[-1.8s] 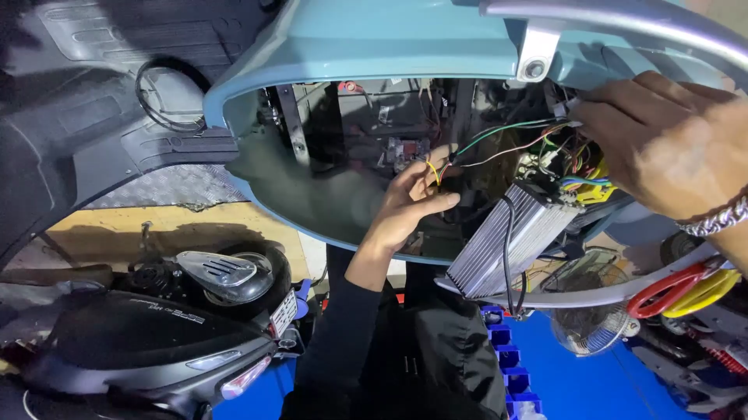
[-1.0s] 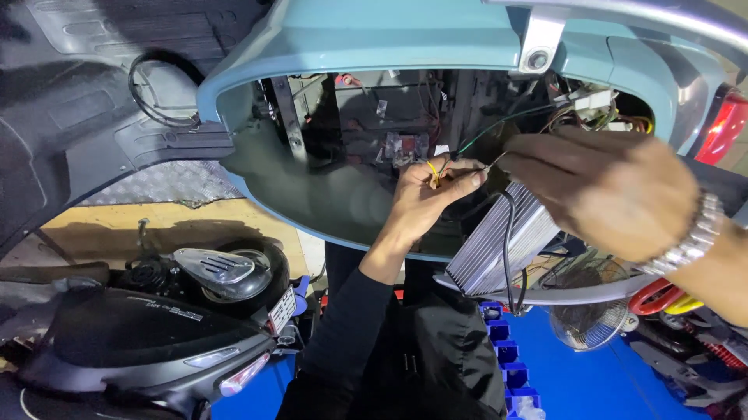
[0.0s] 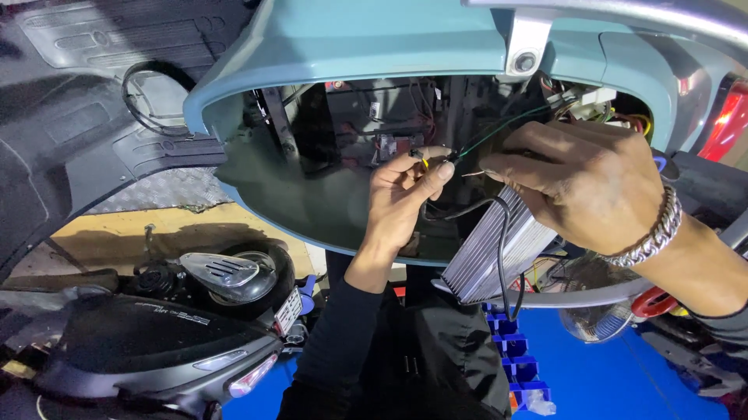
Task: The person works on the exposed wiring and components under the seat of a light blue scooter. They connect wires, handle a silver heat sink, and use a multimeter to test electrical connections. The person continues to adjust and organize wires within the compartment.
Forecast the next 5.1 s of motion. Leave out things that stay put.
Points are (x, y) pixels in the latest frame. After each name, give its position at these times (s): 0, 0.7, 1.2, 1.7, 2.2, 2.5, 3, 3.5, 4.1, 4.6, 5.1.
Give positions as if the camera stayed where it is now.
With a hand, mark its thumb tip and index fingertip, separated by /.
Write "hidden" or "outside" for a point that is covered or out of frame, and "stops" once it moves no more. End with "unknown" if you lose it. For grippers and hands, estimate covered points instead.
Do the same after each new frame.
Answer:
thin red and white wire: (477, 174) (480, 168) (479, 165) (479, 164) (479, 165) (479, 165) (480, 166) (480, 166) (481, 169) (479, 167) (516, 131)
left hand: (447, 170)/(448, 154) (448, 170)/(450, 152) (453, 171)/(449, 151) (454, 171)/(451, 151) (454, 172)/(452, 150) (456, 173)/(452, 152) (456, 173)/(451, 155) (460, 171)/(452, 155) (464, 174)/(456, 164) (462, 169)/(457, 146) (394, 174)/(377, 141)
right hand: (498, 165)/(484, 164) (500, 160)/(494, 163) (495, 160)/(493, 159) (494, 161)/(493, 158) (493, 160)/(495, 162) (494, 159)/(494, 162) (487, 159)/(491, 164) (493, 154)/(487, 154) (492, 158)/(492, 160) (489, 165)/(489, 157) (686, 255)/(696, 235)

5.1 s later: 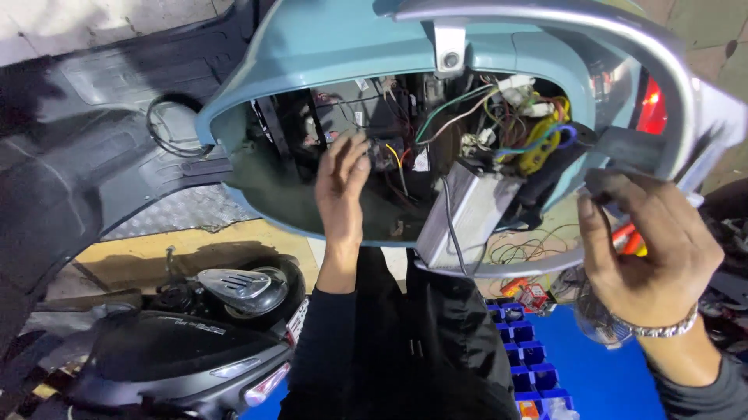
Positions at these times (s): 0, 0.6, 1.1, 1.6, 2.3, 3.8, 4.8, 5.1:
black throttle grip with cable: (538, 192) (531, 167) (531, 178) (540, 256) (448, 307) (424, 315) stops
left hand: (364, 165)/(350, 140) (359, 251)/(357, 237) (367, 274)/(366, 263) (424, 307)/(420, 281) (427, 331)/(417, 293) (408, 340)/(404, 305) (418, 373)/(408, 334) (419, 353)/(406, 328)
right hand: (585, 200)/(592, 184) (538, 142)/(565, 113) (560, 140)/(566, 121) (599, 233)/(599, 216) (506, 306)/(497, 306) (431, 337)/(448, 297) (422, 338)/(435, 305) (422, 339)/(442, 306)

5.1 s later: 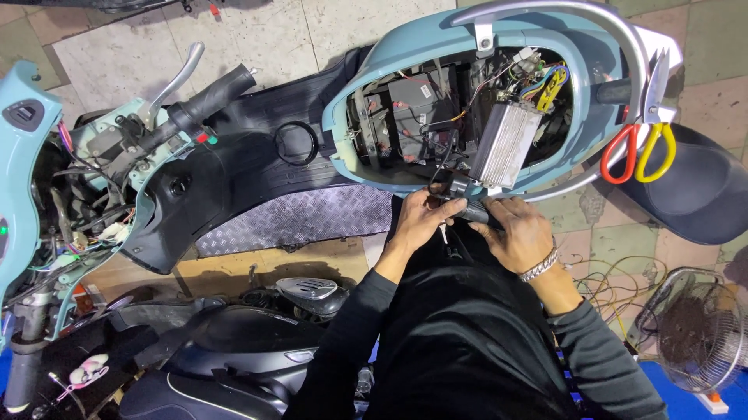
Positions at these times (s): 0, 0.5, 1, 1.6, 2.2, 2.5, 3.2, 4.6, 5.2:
black throttle grip with cable: (470, 205) (467, 204) (463, 186) (467, 193) (453, 197) (454, 197) (450, 190) (456, 203) (453, 203)
left hand: (469, 202)/(460, 198) (468, 222)/(459, 181) (228, 137)/(210, 128) (226, 131)/(213, 125) (449, 219)/(451, 183) (448, 218)/(450, 175) (449, 206)/(445, 174) (446, 200)/(449, 172) (444, 201)/(448, 173)
right hand: (472, 227)/(486, 204) (467, 222)/(478, 197) (463, 214)/(476, 190) (464, 213)/(477, 189) (458, 220)/(466, 191) (463, 220)/(466, 198) (460, 214)/(474, 194) (459, 226)/(467, 212) (465, 219)/(465, 215)

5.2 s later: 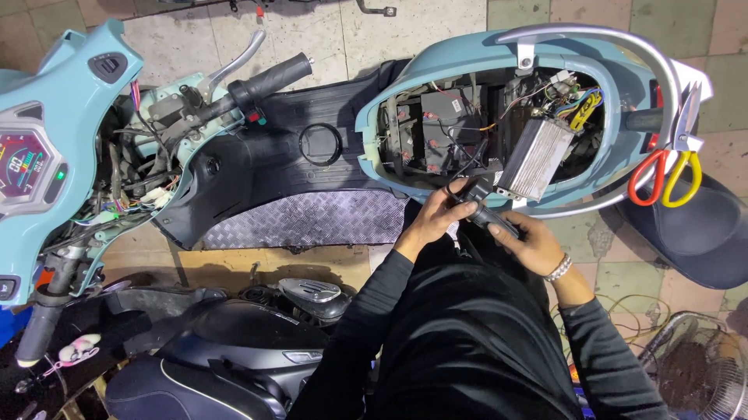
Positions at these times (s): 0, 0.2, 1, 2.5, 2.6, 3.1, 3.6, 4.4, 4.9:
black throttle grip with cable: (484, 209) (483, 211) (483, 209) (480, 206) (478, 206) (480, 207) (473, 204) (485, 191) (483, 193)
left hand: (478, 204)/(483, 178) (473, 204)/(483, 181) (476, 196)/(478, 178) (474, 191)/(480, 179) (475, 191)/(480, 178) (474, 193)/(485, 178) (466, 180)/(473, 178) (276, 118)/(261, 112) (265, 118)/(264, 112)
right hand: (493, 226)/(491, 224) (498, 230)/(482, 225) (482, 233)/(487, 210) (480, 235)/(487, 211) (477, 235)/(488, 208) (484, 232)/(485, 221) (480, 235)/(488, 205) (483, 219)/(496, 198) (481, 220)/(494, 199)

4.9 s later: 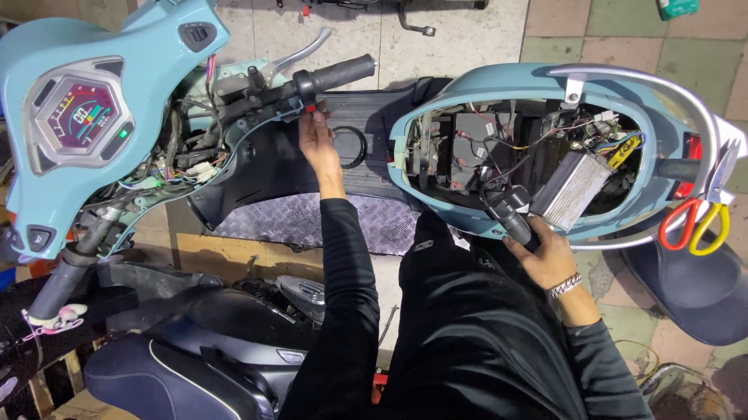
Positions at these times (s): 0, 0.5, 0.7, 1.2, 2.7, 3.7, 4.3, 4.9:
black throttle grip with cable: (512, 216) (508, 215) (506, 218) (510, 219) (514, 233) (562, 254) (607, 209) (592, 214)
black connector with yellow and green wires: (527, 147) (527, 147) (527, 147) (527, 147) (527, 147) (527, 147) (530, 164) (526, 162)
left hand: (316, 111)/(316, 105) (344, 134)/(349, 119) (465, 205)/(476, 167) (514, 224)/(520, 187) (272, 123)/(262, 116) (555, 129)/(548, 124) (525, 153)/(522, 149) (524, 171)/(519, 158)
right hand: (507, 241)/(521, 223) (505, 243)/(519, 225) (500, 245)/(513, 230) (508, 247)/(519, 228) (513, 250)/(526, 233) (562, 268)/(566, 243) (599, 211)/(593, 208) (612, 171)/(602, 167)

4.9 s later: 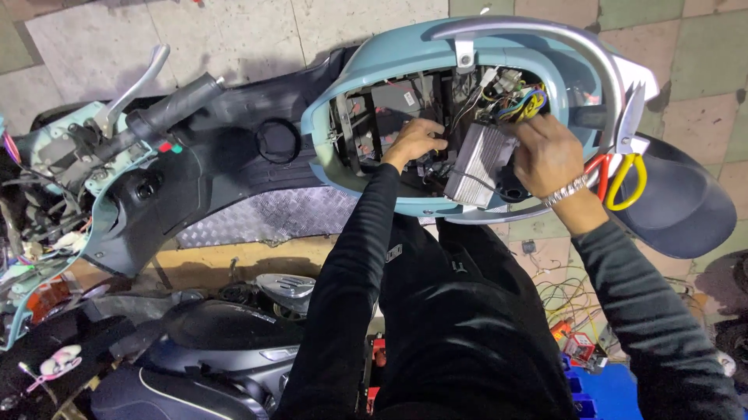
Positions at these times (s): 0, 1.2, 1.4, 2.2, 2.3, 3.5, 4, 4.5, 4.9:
black connector with yellow and green wires: (444, 135) (434, 134) (439, 137) (439, 126) (439, 126) (439, 122) (436, 126) (430, 132) (411, 143)
thin red and white wire: (466, 110) (459, 107) (462, 107) hidden hidden (465, 111) (465, 110) (486, 87) (506, 83)
left hand: (446, 143)/(442, 128) (442, 140)/(437, 129) (446, 143)/(442, 133) (488, 79)/(476, 90) (470, 86)/(460, 98) (453, 128)/(452, 113) (453, 134)/(448, 127) (446, 136)/(443, 126) (424, 150)/(422, 144)
right hand: (518, 138)/(508, 136) (477, 110)/(473, 104) (484, 89)/(482, 82) (496, 108)/(494, 105) (507, 101)/(502, 98) (471, 109)/(478, 109) (462, 110)/(489, 105) (509, 73)/(508, 76) (522, 54)/(514, 58)

